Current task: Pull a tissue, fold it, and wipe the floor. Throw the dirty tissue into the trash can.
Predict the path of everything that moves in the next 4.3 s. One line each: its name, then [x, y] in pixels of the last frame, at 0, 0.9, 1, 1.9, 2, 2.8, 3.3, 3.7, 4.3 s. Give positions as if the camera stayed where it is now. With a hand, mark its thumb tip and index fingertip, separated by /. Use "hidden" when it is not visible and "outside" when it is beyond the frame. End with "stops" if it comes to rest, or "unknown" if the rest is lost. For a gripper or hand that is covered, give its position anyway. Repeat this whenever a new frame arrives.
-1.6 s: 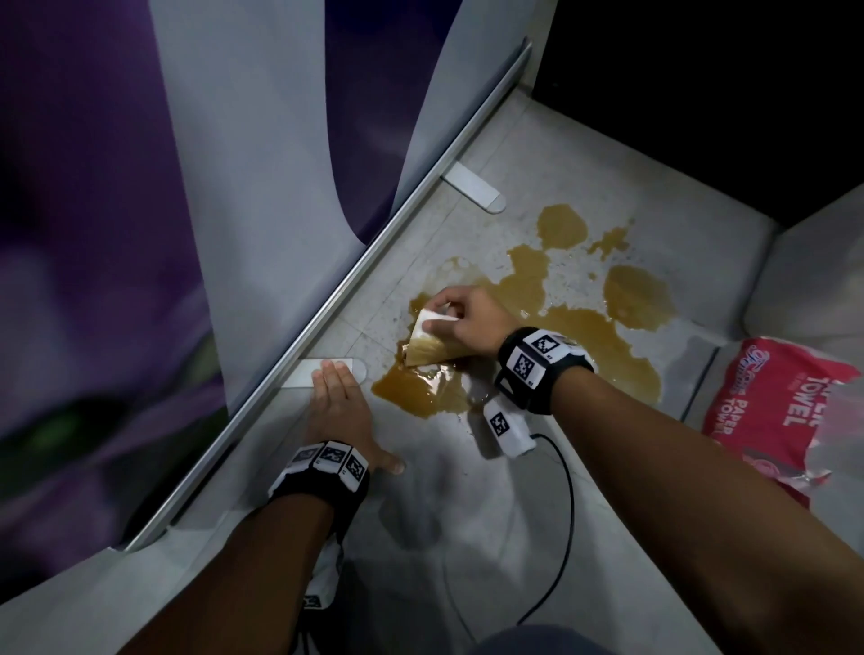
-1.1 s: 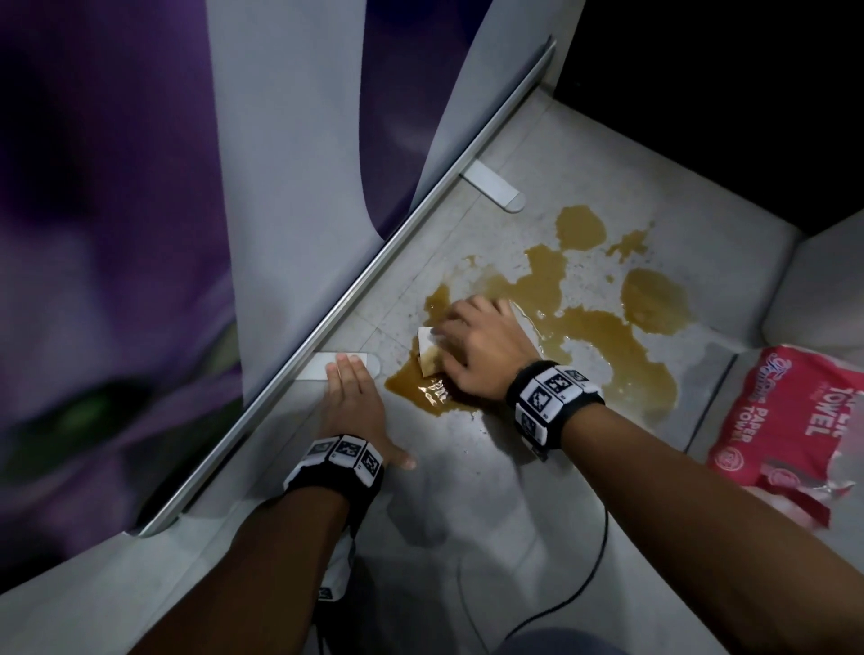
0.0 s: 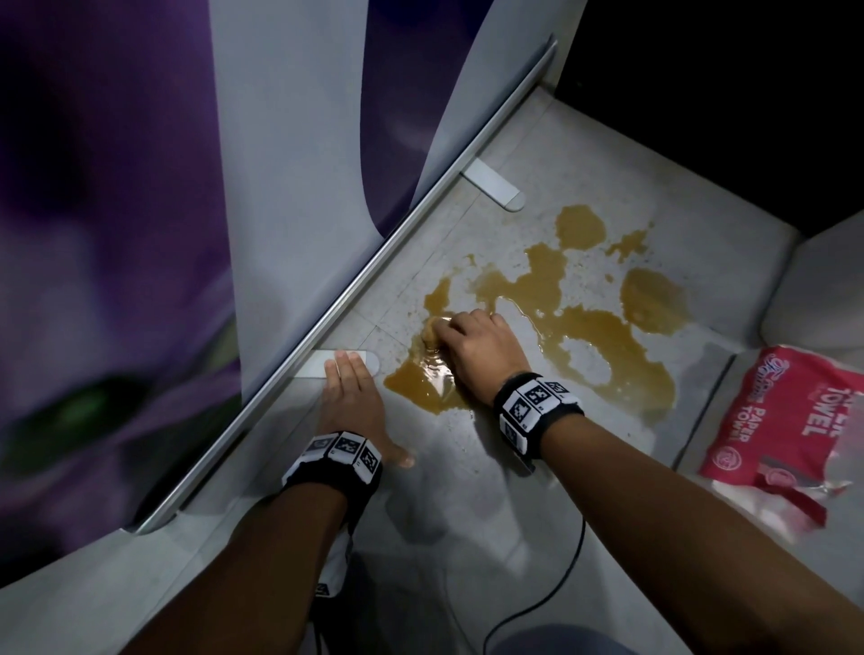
white paper tissue: [437, 338] [440, 282] [435, 293] [428, 357] [425, 360] [530, 339] [802, 214] outside hidden
left hand: [417, 453]/[349, 354] [418, 453]/[348, 354] [418, 449]/[351, 353] [414, 454]/[350, 354] [414, 453]/[349, 353] [411, 427]/[374, 356] [602, 299]/[583, 234] [832, 317]/[811, 229] [808, 344]/[795, 254]
right hand: [444, 352]/[441, 333] [451, 303]/[446, 278] [445, 316]/[440, 290] [443, 387]/[434, 359] [446, 389]/[434, 374] [542, 334]/[532, 307] [816, 224]/[820, 170] outside outside

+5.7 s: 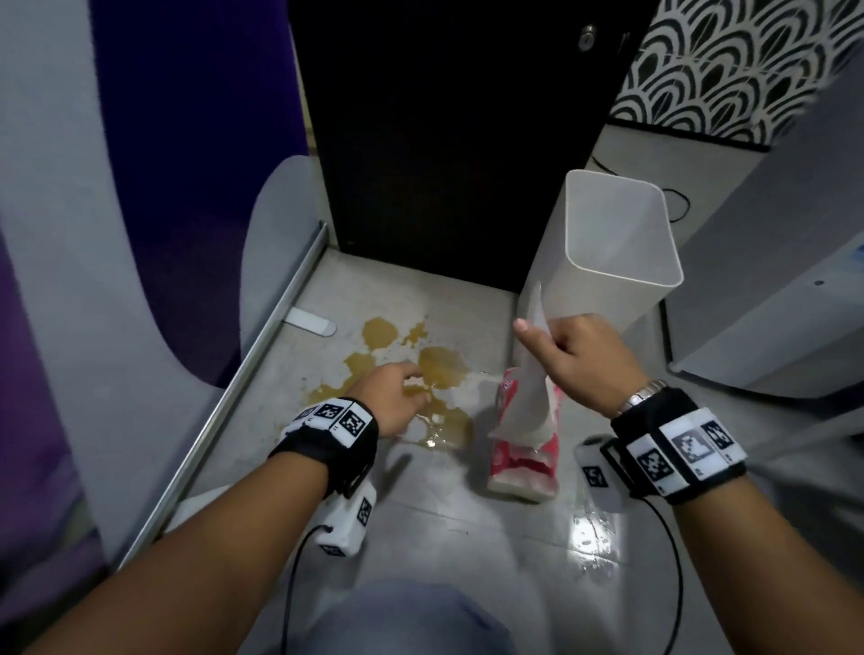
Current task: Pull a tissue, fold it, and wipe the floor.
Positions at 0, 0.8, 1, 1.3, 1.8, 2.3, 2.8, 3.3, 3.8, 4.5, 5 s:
white paper tissue: [532, 378] [361, 391] [341, 404] [323, 425] [335, 410] [341, 448] [337, 459] [348, 455] [361, 509] [354, 443] [321, 431]
left hand: [431, 395]/[424, 369] [336, 372]/[340, 333] [313, 380]/[316, 369] [291, 401]/[292, 397] [277, 418]/[291, 402] [269, 413]/[294, 417] [326, 455]/[331, 449] [313, 460]/[328, 448] [320, 494]/[339, 494] [237, 541]/[211, 492] [238, 547]/[211, 492]
right hand: [517, 323]/[573, 368] [358, 293]/[343, 332] [378, 312]/[341, 345] [348, 435]/[362, 394] [387, 413]/[381, 410] [382, 407]/[375, 397] [367, 402]/[385, 386] [377, 453]/[364, 443] [354, 494]/[340, 492] [338, 466]/[344, 428] [305, 453]/[309, 419]

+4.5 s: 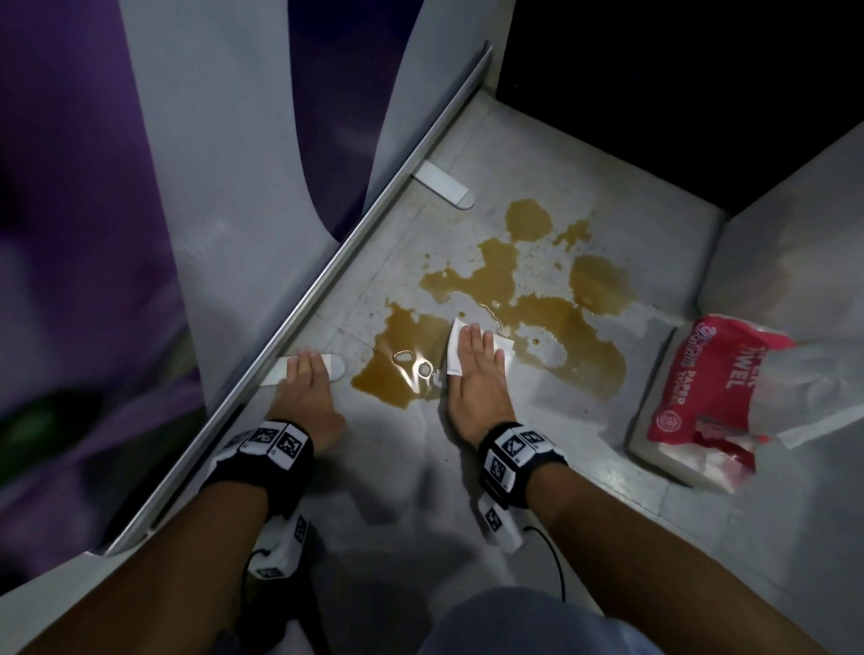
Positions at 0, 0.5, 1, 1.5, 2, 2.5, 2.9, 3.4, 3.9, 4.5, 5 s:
white paper tissue: [475, 348] [438, 323] [392, 305] [364, 322] [373, 350] [376, 371] [386, 381] [405, 386] [419, 331] [403, 329] [403, 313]
right hand: [456, 370]/[470, 327] [421, 344]/[430, 305] [372, 327]/[369, 293] [353, 348]/[339, 317] [363, 382]/[348, 350] [369, 405]/[349, 373] [390, 416]/[363, 399] [404, 411]/[379, 401] [421, 305]/[421, 317] [405, 338]/[405, 334] [417, 317]/[413, 306]

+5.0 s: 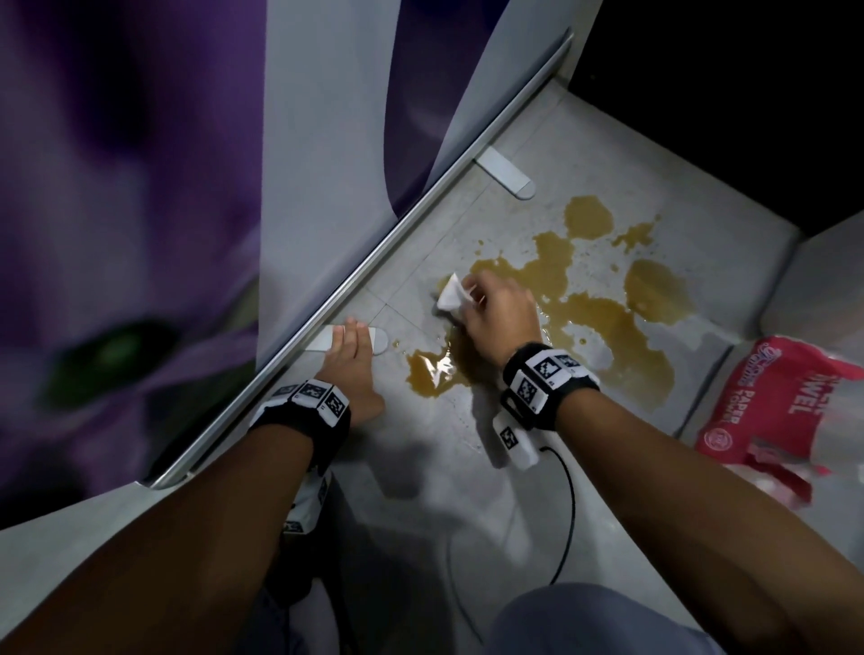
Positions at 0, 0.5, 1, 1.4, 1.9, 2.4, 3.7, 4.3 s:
white paper tissue: [454, 296] [449, 302] [409, 333] [416, 363] [461, 365] [472, 367] [457, 359] [499, 385]
right hand: [467, 301]/[464, 290] [453, 321]/[446, 301] [413, 370]/[400, 340] [437, 397]/[407, 382] [486, 389]/[454, 378] [486, 378]/[469, 348] [460, 372]/[457, 356] [494, 401]/[491, 396]

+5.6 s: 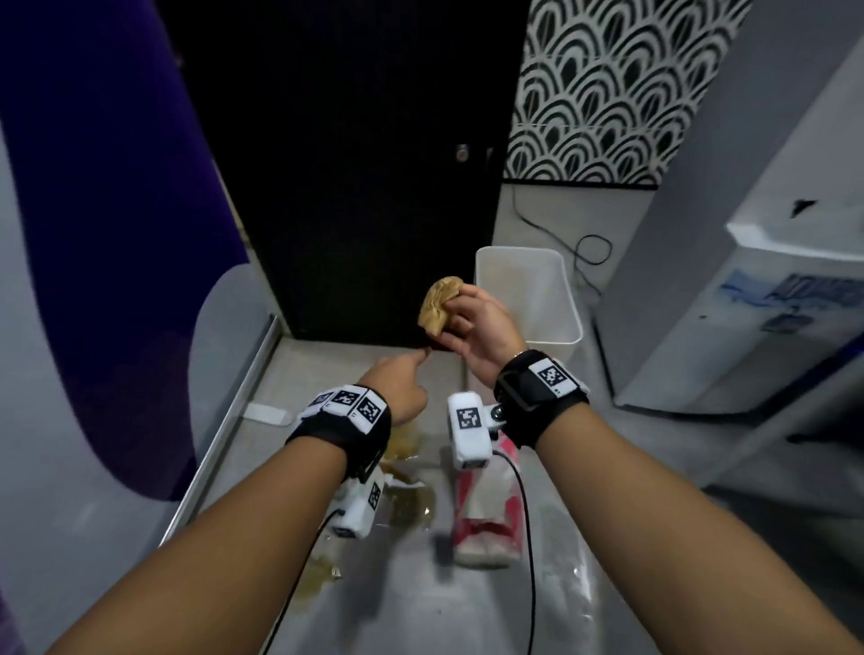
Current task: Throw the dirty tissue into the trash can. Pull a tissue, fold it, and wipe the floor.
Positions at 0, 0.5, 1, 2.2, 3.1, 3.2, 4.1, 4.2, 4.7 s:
white paper tissue: [489, 489] [489, 489] [486, 475] [342, 457] [341, 519] [344, 519] [334, 533] [331, 539] [343, 561]
left hand: [416, 386]/[427, 340] [477, 379]/[473, 318] [415, 428]/[410, 379] [287, 511]/[285, 477] [287, 557]/[294, 552] [284, 557]/[280, 554] [239, 563]/[250, 549] [233, 566]/[247, 551] [303, 561]/[307, 560]
right hand: [448, 310]/[441, 290] [543, 302]/[531, 285] [473, 391]/[485, 411] [325, 433]/[345, 467] [348, 469]/[326, 488] [351, 468]/[328, 488] [371, 477]/[362, 482] [360, 508]/[359, 487] [336, 493]/[337, 462]

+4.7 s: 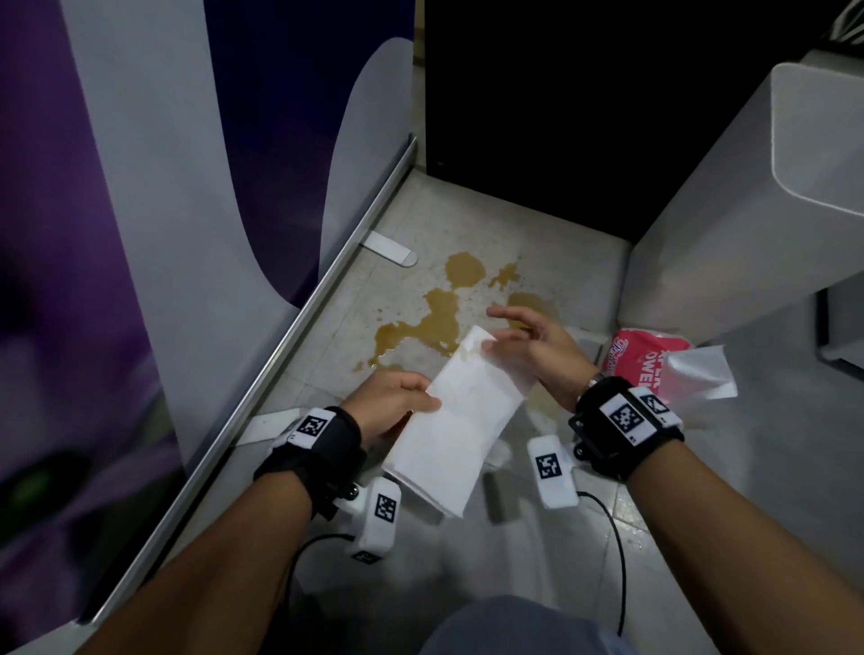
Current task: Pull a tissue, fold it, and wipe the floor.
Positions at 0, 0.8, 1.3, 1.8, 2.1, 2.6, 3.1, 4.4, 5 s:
white paper tissue: [456, 419] [459, 431] [458, 398] [423, 384] [400, 371] [365, 369] [340, 398] [405, 407] [405, 422]
left hand: [436, 405]/[438, 405] [431, 415]/[440, 388] [327, 424]/[334, 405] [321, 470]/[286, 411] [321, 475]/[288, 410] stops
right hand: [486, 346]/[489, 312] [493, 381]/[471, 385] [464, 417]/[451, 378] [408, 409]/[415, 372] [380, 394]/[386, 361] [347, 393]/[348, 361] [329, 428]/[317, 396] [404, 421]/[383, 414] [414, 448]/[390, 439]

